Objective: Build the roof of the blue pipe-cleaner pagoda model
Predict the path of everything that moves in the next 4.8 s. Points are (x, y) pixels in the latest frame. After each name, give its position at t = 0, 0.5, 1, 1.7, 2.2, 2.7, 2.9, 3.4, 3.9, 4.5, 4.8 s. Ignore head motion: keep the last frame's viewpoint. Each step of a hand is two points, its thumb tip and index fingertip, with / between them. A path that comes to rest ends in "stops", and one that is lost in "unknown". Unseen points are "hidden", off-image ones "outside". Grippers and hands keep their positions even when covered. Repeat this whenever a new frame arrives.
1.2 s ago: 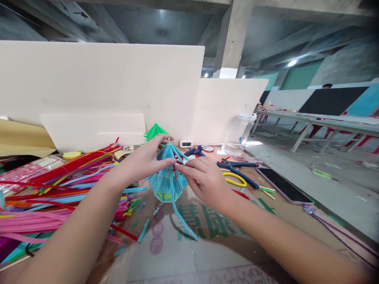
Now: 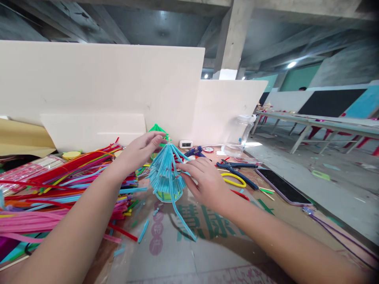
long light-blue pipe cleaner: (179, 215) (177, 216) (177, 214) (177, 214) (181, 225) (177, 221) (178, 224) (178, 226) (170, 225) (171, 228) (171, 228)
left hand: (164, 137)/(167, 138) (162, 141)/(159, 145) (159, 141)/(158, 138) (162, 139)/(168, 134) (176, 143)/(178, 146) (171, 141)/(171, 145) (173, 143)/(173, 145) (173, 144)/(174, 146) (169, 141)/(169, 144) stops
right hand: (183, 174)/(177, 169) (188, 165)/(188, 167) (193, 163)/(191, 167) (190, 165)/(183, 161) (183, 172)/(180, 171) (204, 150)/(200, 162) (188, 165)/(186, 160) (190, 161)/(190, 167) (188, 169)/(186, 169) (187, 174)/(189, 177) (195, 159)/(197, 170)

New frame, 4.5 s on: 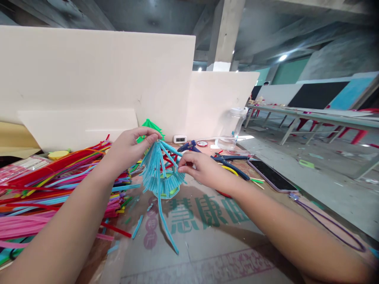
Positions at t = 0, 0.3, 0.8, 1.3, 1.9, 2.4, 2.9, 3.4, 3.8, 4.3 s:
right hand: (179, 168)/(181, 171) (186, 152)/(188, 164) (187, 156)/(185, 151) (186, 160)/(190, 163) (213, 128)/(214, 135) (182, 159)/(179, 157) (197, 148)/(199, 155) (193, 143)/(193, 147) (176, 164)/(178, 172) (196, 143)/(199, 148)

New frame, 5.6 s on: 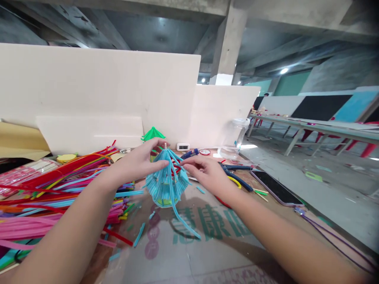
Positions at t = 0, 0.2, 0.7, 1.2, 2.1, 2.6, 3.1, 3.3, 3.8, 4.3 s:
long light-blue pipe cleaner: (179, 217) (180, 224) (181, 226) (179, 231) (178, 224) (173, 228) (178, 227) (176, 224) stops
left hand: (170, 161)/(170, 147) (177, 167)/(180, 149) (176, 168)/(182, 152) (176, 167)/(181, 149) (171, 151)/(172, 148) (176, 154)/(177, 150) (174, 155)/(174, 148) (171, 150)/(169, 142) (194, 174)/(193, 177) (154, 142)/(148, 150)
right hand: (184, 166)/(179, 167) (178, 173)/(173, 178) (177, 175)/(176, 181) (178, 175)/(180, 180) (190, 161)/(194, 162) (180, 173)/(177, 172) (205, 148)/(203, 162) (197, 159)/(204, 167) (185, 177)/(198, 173) (204, 150)/(203, 153)

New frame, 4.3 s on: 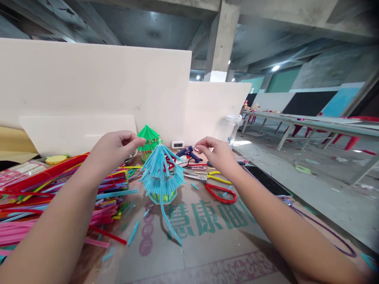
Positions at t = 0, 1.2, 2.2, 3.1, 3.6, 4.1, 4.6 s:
blue pipe-cleaner pagoda model: (162, 175) (158, 172) (154, 157) (160, 161) stops
scissors with red and yellow handles: (209, 181) (206, 181) (205, 174) (201, 181) (201, 181) (198, 182) (198, 182)
long light-blue pipe cleaner: (166, 221) (163, 217) (161, 193) (162, 198) (163, 197) (160, 197) (164, 197)
left hand: (146, 140)/(140, 149) (160, 141)/(164, 145) (162, 133)/(163, 138) (170, 136)/(170, 141) stops
right hand: (197, 147)/(196, 149) (220, 188)/(205, 177) (214, 186)/(203, 178) (205, 194)/(195, 187) (201, 195)/(196, 188) (198, 194)/(193, 187) (198, 192)/(192, 189)

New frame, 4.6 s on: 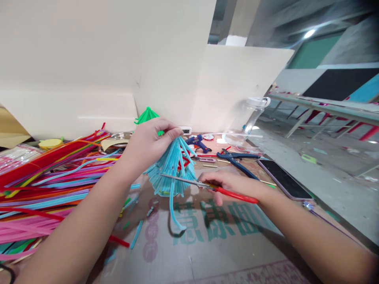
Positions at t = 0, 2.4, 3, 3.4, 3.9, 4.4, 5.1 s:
blue pipe-cleaner pagoda model: (172, 167) (170, 167) (167, 173) (175, 177) (177, 183) stops
scissors with red and yellow handles: (212, 187) (197, 195) stops
long light-blue pipe cleaner: (172, 209) hidden (199, 223) stops
left hand: (182, 129)/(179, 135) (175, 127)/(174, 133) (171, 139)/(168, 130) (176, 161)/(175, 139) (178, 169)/(178, 145) (178, 167)/(178, 145) (177, 163)/(178, 143)

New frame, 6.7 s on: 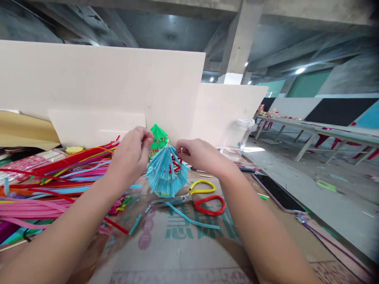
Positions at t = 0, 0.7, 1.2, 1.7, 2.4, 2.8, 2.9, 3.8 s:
small metal thread snips: hidden hidden hidden (198, 164) (208, 144) (187, 156) stops
left hand: (152, 139)/(153, 141) (166, 150)/(163, 146) (169, 157)/(166, 149) (168, 156)/(166, 147) (170, 158)/(168, 148) (173, 162)/(174, 150) stops
right hand: (181, 154)/(180, 157) (180, 156)/(177, 157) (178, 154)/(179, 155) (203, 166)/(201, 167) (209, 147)/(207, 149) (189, 155)/(185, 151) stops

